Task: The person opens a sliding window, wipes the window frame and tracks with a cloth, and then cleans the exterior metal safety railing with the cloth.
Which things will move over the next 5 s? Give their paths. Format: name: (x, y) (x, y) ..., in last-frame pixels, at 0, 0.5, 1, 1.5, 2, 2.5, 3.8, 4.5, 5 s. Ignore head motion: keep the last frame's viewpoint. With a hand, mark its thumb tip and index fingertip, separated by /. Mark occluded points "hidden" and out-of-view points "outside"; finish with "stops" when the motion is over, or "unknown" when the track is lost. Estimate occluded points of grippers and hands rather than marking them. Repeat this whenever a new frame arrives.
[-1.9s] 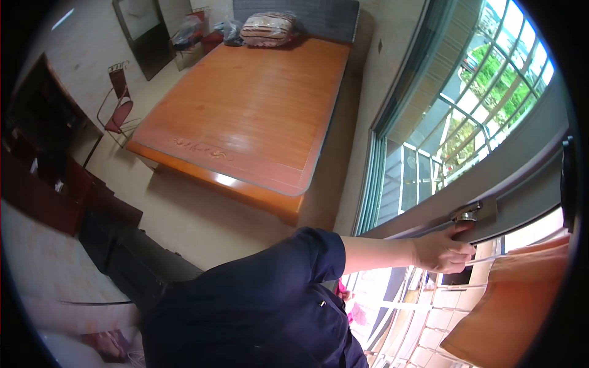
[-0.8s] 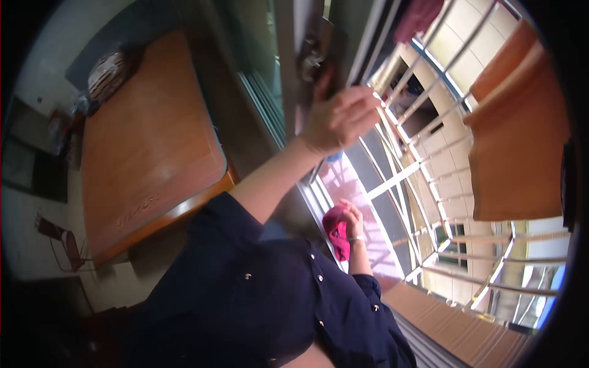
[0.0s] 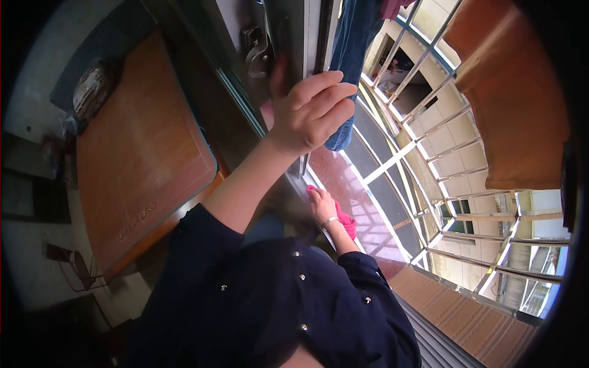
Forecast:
pink cleaning cloth: (341, 220) (337, 215) (335, 215) (337, 216) (339, 217) (342, 219) (333, 210) (334, 204) (326, 162)
left hand: (346, 102)/(341, 111) (337, 98)/(346, 107) (344, 100)/(347, 106) (346, 96)/(346, 104) (346, 95)/(346, 105) (339, 95)/(346, 106) (339, 94)/(349, 107) (342, 93)/(349, 108) (335, 92)/(349, 110)
right hand: (311, 203)/(311, 190) (302, 192)/(301, 184) (300, 191)/(302, 185) (303, 195)/(304, 190) (306, 198)/(308, 193) (315, 196)/(313, 192) (305, 196)/(306, 193) (348, 193)/(343, 189) (309, 178)/(313, 161)

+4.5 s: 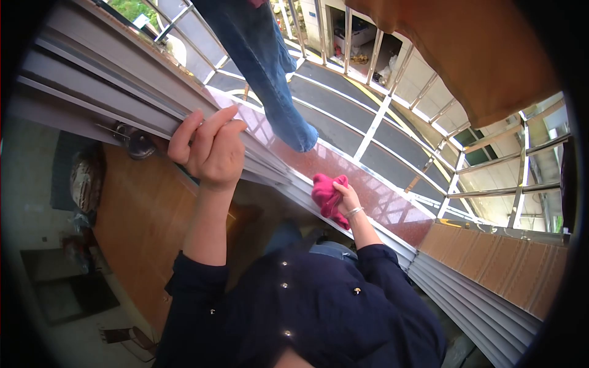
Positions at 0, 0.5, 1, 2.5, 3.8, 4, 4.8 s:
pink cleaning cloth: (328, 197) (283, 170) (287, 179) (290, 181) (293, 180) (288, 179) (305, 172)
right hand: (336, 181)/(331, 179) (274, 193)/(269, 175) (267, 199)/(264, 182) (270, 194)/(271, 183) (269, 194)/(274, 181) (263, 196)/(267, 182) (283, 180)/(281, 165)

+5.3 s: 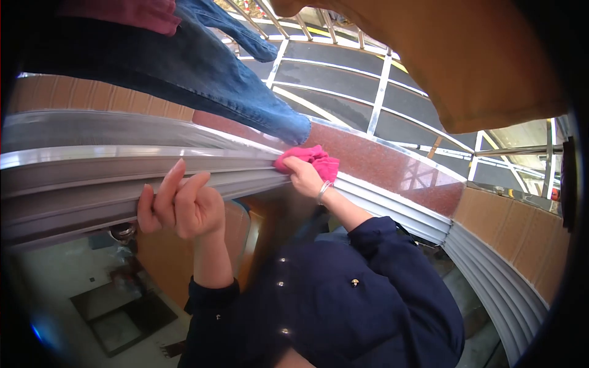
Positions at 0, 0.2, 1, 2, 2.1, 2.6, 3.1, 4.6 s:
pink cleaning cloth: (312, 161) (319, 158) (334, 165) (331, 167) (327, 168) (327, 169) (311, 175) (291, 171)
left hand: (180, 173)/(206, 177) (183, 177)/(207, 180) (185, 178)/(210, 182) (186, 177)/(209, 180) (189, 178)/(209, 179) (181, 178)/(210, 181) (184, 179)/(207, 177) (180, 236)/(192, 232)
right hand: (294, 174)/(284, 163) (305, 175)/(297, 165) (311, 171)/(307, 169) (300, 175)/(292, 162) (298, 179)/(288, 163) (297, 183)/(288, 162) (288, 188)/(275, 164) (260, 183)/(239, 164)

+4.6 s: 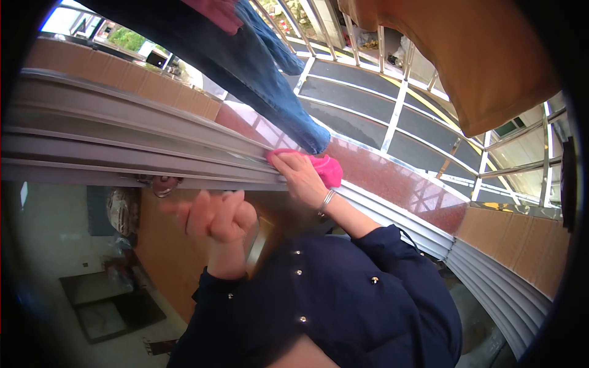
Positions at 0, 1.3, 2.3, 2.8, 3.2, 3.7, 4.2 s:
pink cleaning cloth: (318, 168) (243, 179) hidden hidden hidden hidden hidden
left hand: (225, 196)/(237, 194) (207, 165)/(158, 183) (202, 183)/(160, 195) (192, 186)/(152, 198) (193, 185)/(156, 195) (188, 184)/(159, 194) (182, 189)/(156, 195)
right hand: (288, 177)/(271, 156) (195, 137)/(167, 117) unknown

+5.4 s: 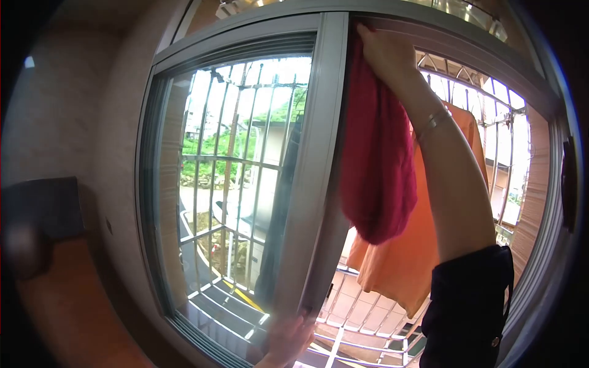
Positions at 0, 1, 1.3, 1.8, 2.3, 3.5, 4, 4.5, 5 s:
pink cleaning cloth: (375, 152) (355, 201) (353, 166) (356, 148) (365, 121) (376, 117) (355, 135) (493, 128) (425, 138)
right hand: (370, 42)/(359, 26) (348, 93)/(326, 76) (342, 46)/(334, 37) (330, 30)/(334, 27) (330, 12)/(320, 9) (348, 8)/(350, 8) (344, 20)/(347, 14) (468, 42)/(462, 29) (420, 29)/(408, 15)

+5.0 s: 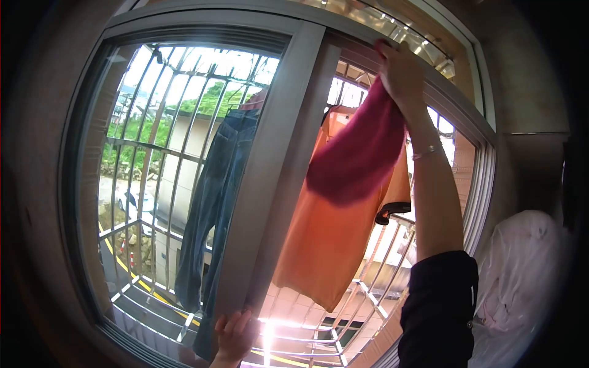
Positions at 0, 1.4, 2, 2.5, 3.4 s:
pink cleaning cloth: (361, 147) (370, 145) (434, 184) (359, 164) (467, 206)
right hand: (382, 58)/(377, 44) (378, 49)/(370, 37) (452, 103)/(449, 88) (384, 60)/(389, 51) (479, 133)/(479, 123)

